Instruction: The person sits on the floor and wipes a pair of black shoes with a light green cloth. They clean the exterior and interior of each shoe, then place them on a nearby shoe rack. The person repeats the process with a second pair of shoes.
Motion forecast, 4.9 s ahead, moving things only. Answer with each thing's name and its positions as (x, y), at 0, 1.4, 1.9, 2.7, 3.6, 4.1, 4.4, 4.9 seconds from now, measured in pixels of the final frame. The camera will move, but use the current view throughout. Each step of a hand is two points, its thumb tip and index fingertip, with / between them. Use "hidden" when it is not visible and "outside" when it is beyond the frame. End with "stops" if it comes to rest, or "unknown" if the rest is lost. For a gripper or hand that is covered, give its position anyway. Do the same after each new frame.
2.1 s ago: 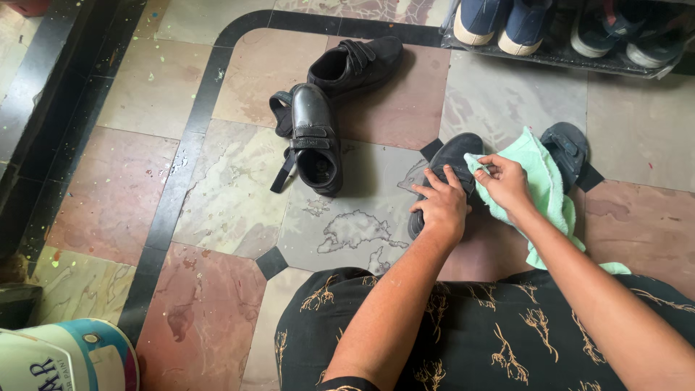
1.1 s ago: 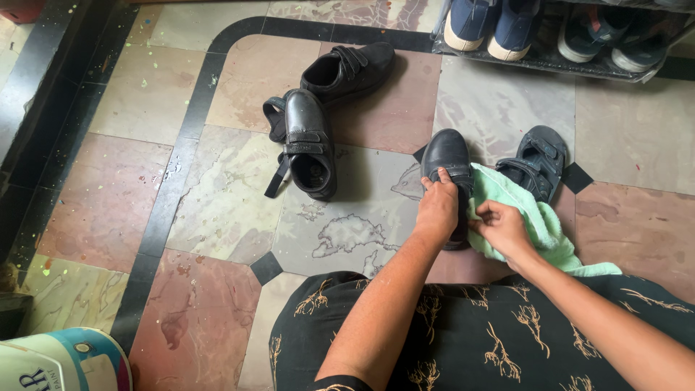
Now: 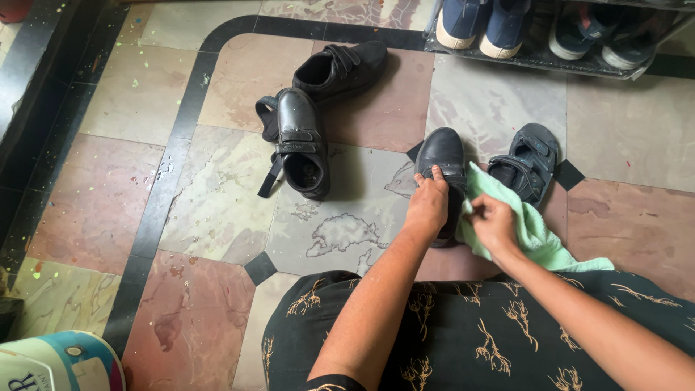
light green cloth: (525, 223) (513, 191) (474, 196) (471, 198) (470, 200) (478, 209) (480, 182) (470, 219)
black velcro shoe: (442, 174) (455, 149) (455, 160) (451, 160) (443, 160) stops
left hand: (432, 202)/(428, 164) (430, 141)/(445, 147) (433, 161)/(432, 160) (417, 159)/(433, 157) (417, 156)/(429, 150) (414, 157)/(430, 151) (414, 155)/(435, 152) (412, 155)/(427, 151)
right hand: (468, 215)/(467, 208) (460, 207)/(457, 198) (468, 184)/(478, 174) (467, 182)/(473, 175) (473, 179)/(479, 172) (489, 178)/(495, 176) (471, 182)/(476, 178) (493, 181)/(493, 173)

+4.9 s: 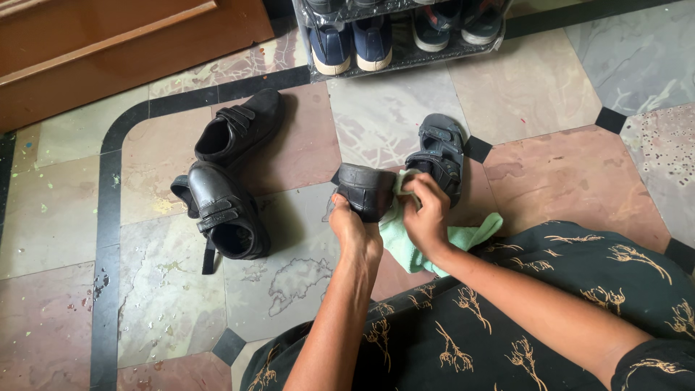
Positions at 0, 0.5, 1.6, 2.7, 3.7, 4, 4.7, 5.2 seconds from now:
light green cloth: (404, 239) (396, 228) (404, 239) (436, 197) (409, 238) (433, 201) (456, 182) (456, 181)
black velcro shoe: (365, 190) (365, 189) (365, 183) (374, 166) (378, 174) (373, 181) stops
left hand: (336, 195)/(347, 186) (336, 196)/(351, 185) (331, 188)/(348, 176) (374, 213)/(376, 187) (366, 227)/(368, 224) (360, 231)/(365, 226) (359, 226)/(353, 192) (357, 227)/(348, 187)
right hand: (411, 196)/(407, 190) (396, 200)/(396, 199) (411, 194)/(403, 187) (455, 123)/(460, 115) (380, 196)/(369, 190) (443, 146)/(445, 139) (376, 192)/(363, 174) (374, 178)/(370, 164)

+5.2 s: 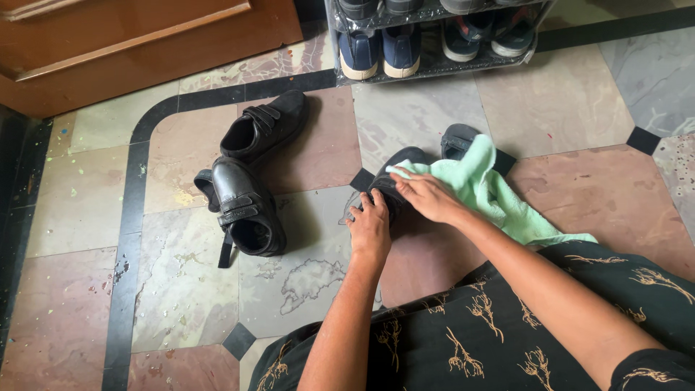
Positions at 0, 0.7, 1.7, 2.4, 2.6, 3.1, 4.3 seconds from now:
light green cloth: (480, 190) (487, 190) (485, 181) (471, 175) (476, 175) (464, 174) (512, 198)
black velcro shoe: (391, 185) (392, 185) (392, 185) (389, 192) (389, 192) (390, 199) (399, 184)
right hand: (397, 182)/(394, 169) (402, 184)/(404, 171) (403, 163)/(406, 148) (380, 171)/(382, 167) (380, 162)/(389, 157) (368, 178)/(379, 175) (434, 194)/(440, 162)

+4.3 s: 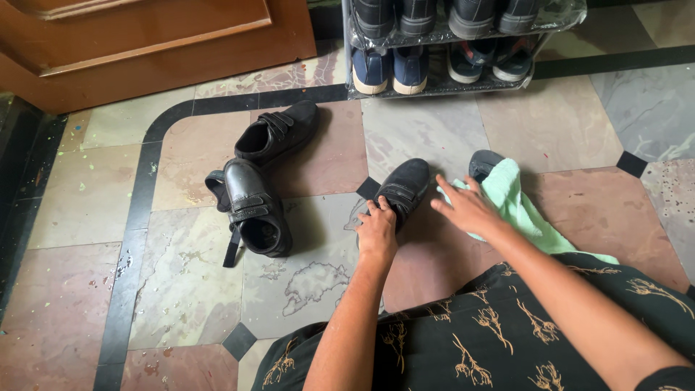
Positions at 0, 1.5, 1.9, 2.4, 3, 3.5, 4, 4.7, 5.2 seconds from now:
light green cloth: (510, 206) (499, 201) (499, 201) (499, 201) (499, 201) (499, 201) (499, 201) (499, 201) (546, 217)
black velcro shoe: (401, 192) (413, 184) (448, 146) (582, 79) outside outside outside outside outside
dark strap sandal: (483, 166) (483, 166) (483, 166) (483, 166) (483, 166) (483, 166) (483, 166) (483, 166) (551, 178)
left hand: (383, 236)/(377, 196) (437, 231)/(405, 214) (454, 214)/(425, 175) (432, 229)/(423, 201) (415, 229)/(408, 205) (408, 228)/(402, 205) (403, 231)/(399, 209) (383, 235)/(377, 219) (328, 224)/(308, 202)
right hand: (434, 203)/(440, 173) (418, 239)/(433, 238) (446, 203)/(462, 205) (537, 147)/(556, 152) (577, 42)/(600, 30) (552, 3)/outside outside (449, 157)/(456, 122) (466, 212)/(460, 185)

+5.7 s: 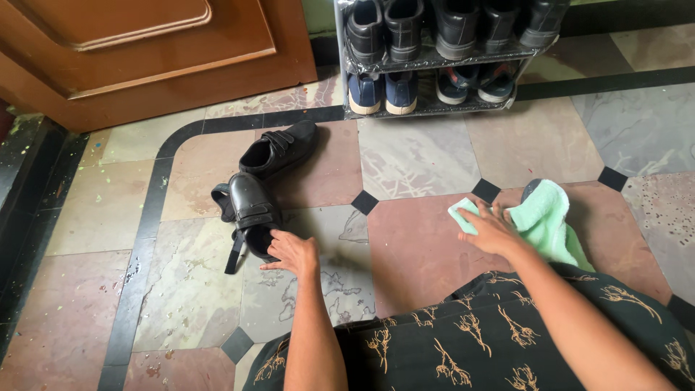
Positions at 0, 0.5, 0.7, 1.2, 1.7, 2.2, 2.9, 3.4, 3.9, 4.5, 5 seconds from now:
light green cloth: (538, 223) (536, 225) (536, 225) (543, 222) (494, 217) (500, 220) (504, 226) (511, 231) (500, 226) stops
black velcro shoe: (255, 214) (309, 187) (383, 183) (419, 228) (420, 223) (417, 229) (412, 231) stops
left hand: (310, 243)/(279, 236) (333, 217)/(328, 207) (377, 223)/(375, 205) (399, 251)/(394, 236) (404, 252)/(398, 236) (406, 251)/(399, 233) (388, 251)/(392, 251) stops
right hand: (461, 237)/(459, 208) (466, 235)/(467, 222) (463, 223)/(468, 216) (473, 197)/(473, 185) (414, 233)/(409, 217) (427, 216)/(413, 211) (431, 213)/(430, 202) (468, 200)/(466, 188) (447, 208)/(442, 198) (437, 215)/(432, 205) (439, 219)/(426, 210)

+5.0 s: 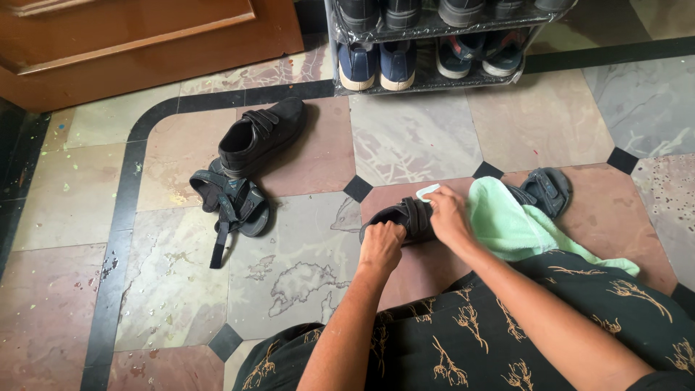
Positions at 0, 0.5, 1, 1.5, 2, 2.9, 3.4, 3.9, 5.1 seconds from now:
left hand: (390, 242)/(394, 242) (391, 240)/(395, 241) (392, 241)/(396, 241) (392, 241)/(396, 240) (391, 241)/(395, 241) (396, 240)/(397, 237) (410, 243)/(401, 231) (395, 229)/(397, 226) (398, 186)/(406, 221)
right hand: (441, 205)/(427, 196) (449, 200)/(435, 189) (450, 199)/(438, 188) (448, 200)/(434, 189) (438, 202)/(423, 192) (443, 197)/(441, 180) (434, 210)/(426, 191) (444, 224)/(422, 196) (434, 197)/(429, 182)

